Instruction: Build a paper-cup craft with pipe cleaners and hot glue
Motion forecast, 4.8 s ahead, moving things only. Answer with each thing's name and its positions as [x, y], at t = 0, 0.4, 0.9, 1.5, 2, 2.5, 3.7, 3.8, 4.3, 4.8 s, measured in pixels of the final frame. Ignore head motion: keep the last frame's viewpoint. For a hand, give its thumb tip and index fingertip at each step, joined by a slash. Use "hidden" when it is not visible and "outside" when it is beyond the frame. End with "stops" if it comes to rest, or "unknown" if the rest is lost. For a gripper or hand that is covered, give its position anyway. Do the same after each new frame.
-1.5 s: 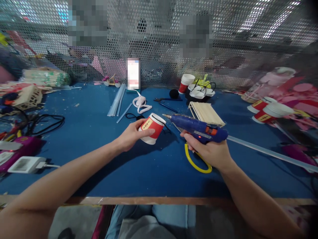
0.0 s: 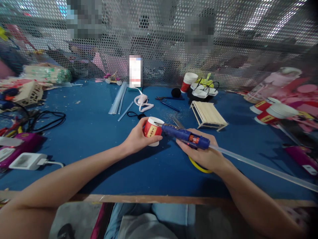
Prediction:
blue hot glue gun: [185, 136] [184, 137] [186, 136] [186, 136] [188, 136] [188, 135] [194, 131] [197, 130] [197, 130] [195, 126]
left hand: [162, 138]/[154, 121] [162, 139]/[154, 121] [162, 136]/[154, 120] [162, 137]/[154, 121] [161, 135]/[155, 120] [161, 136]/[155, 120] [159, 132]/[155, 121] [158, 131]/[156, 122] [157, 131]/[156, 122] [155, 132]/[156, 119]
right hand: [179, 142]/[180, 139] [178, 142]/[179, 138] [179, 142]/[180, 139] [179, 142]/[180, 139] [180, 141]/[182, 139] [179, 141]/[182, 138] [183, 138]/[187, 138] [184, 137]/[187, 139] [184, 137]/[185, 138] [184, 135]/[182, 136]

